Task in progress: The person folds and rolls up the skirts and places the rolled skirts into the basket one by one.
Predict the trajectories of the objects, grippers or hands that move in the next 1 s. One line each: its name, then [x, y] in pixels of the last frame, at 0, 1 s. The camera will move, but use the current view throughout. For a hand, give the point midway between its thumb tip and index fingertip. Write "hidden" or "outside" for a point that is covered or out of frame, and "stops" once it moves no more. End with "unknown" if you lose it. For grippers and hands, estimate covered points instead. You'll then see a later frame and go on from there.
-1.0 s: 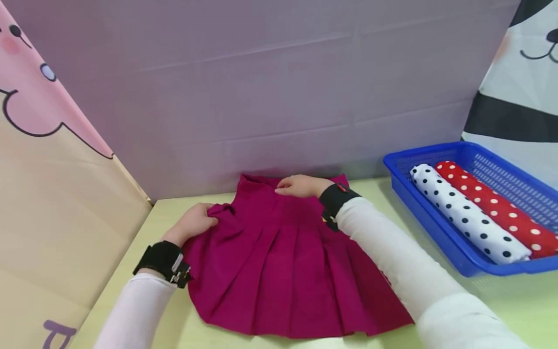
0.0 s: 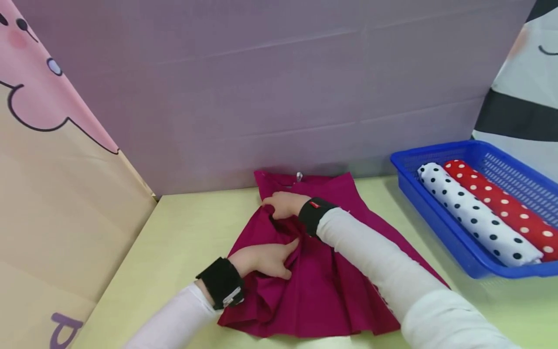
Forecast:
magenta pleated skirt: [318, 260] [342, 252]
left hand: [297, 257] [358, 236]
right hand: [271, 212] [321, 168]

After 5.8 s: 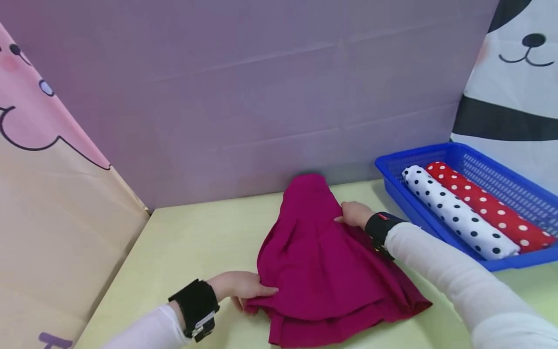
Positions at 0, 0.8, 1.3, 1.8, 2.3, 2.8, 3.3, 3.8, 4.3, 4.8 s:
magenta pleated skirt: [323, 264] [317, 264] [315, 260] [321, 239] [319, 238] [320, 237] [318, 232] [317, 224] [310, 226] [313, 229]
left hand: [271, 295] [290, 240] [288, 250] [298, 262] [301, 261] [266, 224] [263, 233] [260, 245] [267, 267] [290, 272]
right hand: [339, 218] [325, 270] [327, 260] [328, 232] [326, 231] [319, 268] [327, 262] [339, 242] [341, 226] [339, 219]

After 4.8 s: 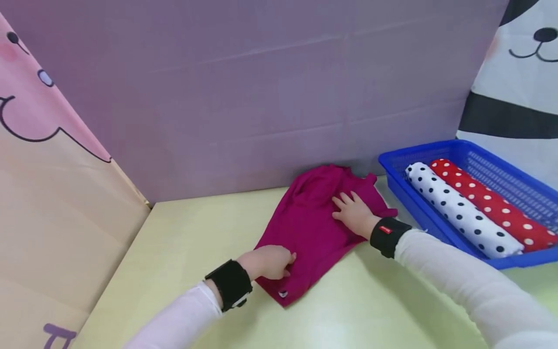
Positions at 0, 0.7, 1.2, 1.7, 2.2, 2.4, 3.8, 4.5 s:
magenta pleated skirt: [316, 225] [319, 229] [317, 236] [317, 236] [315, 236] [315, 236] [314, 226] [312, 224]
left hand: [292, 268] [283, 250] [301, 278] [307, 279] [309, 290] [312, 305] [304, 285] [312, 271]
right hand: [342, 215] [335, 244] [335, 232] [336, 250] [349, 305] [351, 309] [346, 279] [339, 269]

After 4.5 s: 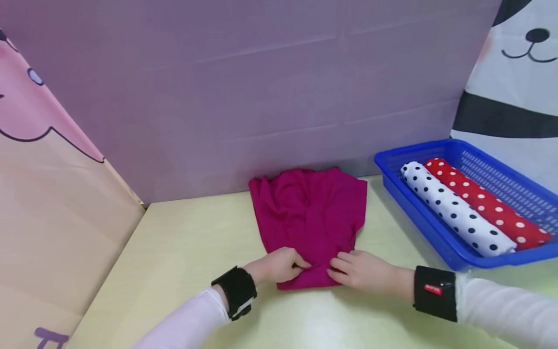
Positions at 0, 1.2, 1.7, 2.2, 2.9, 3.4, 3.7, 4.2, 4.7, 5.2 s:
left hand: [309, 270] [308, 280] [309, 272] [307, 259] [319, 266] [314, 264] [313, 265] [313, 254] [313, 258] [312, 260]

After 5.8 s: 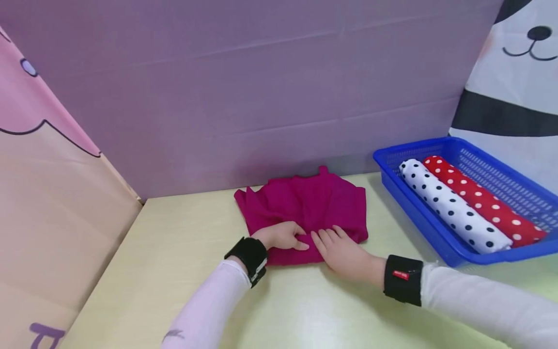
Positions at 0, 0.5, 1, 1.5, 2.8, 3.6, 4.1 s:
right hand: [320, 251] [316, 249] [320, 245] [318, 250] [317, 243] [319, 251] [316, 240]

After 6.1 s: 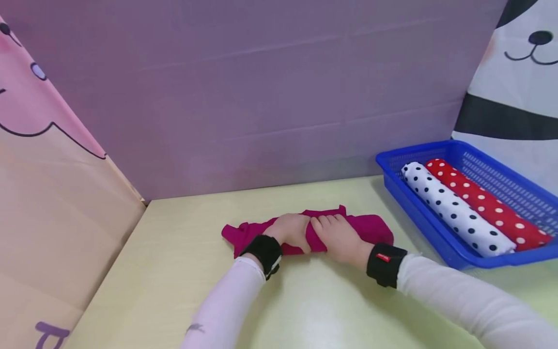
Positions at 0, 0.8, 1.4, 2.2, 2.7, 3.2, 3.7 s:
left hand: [309, 243] [306, 235] [307, 237] [300, 237] [294, 235] [299, 224] [299, 222]
right hand: [319, 236] [320, 239] [315, 238] [312, 236] [311, 234] [301, 224] [294, 223]

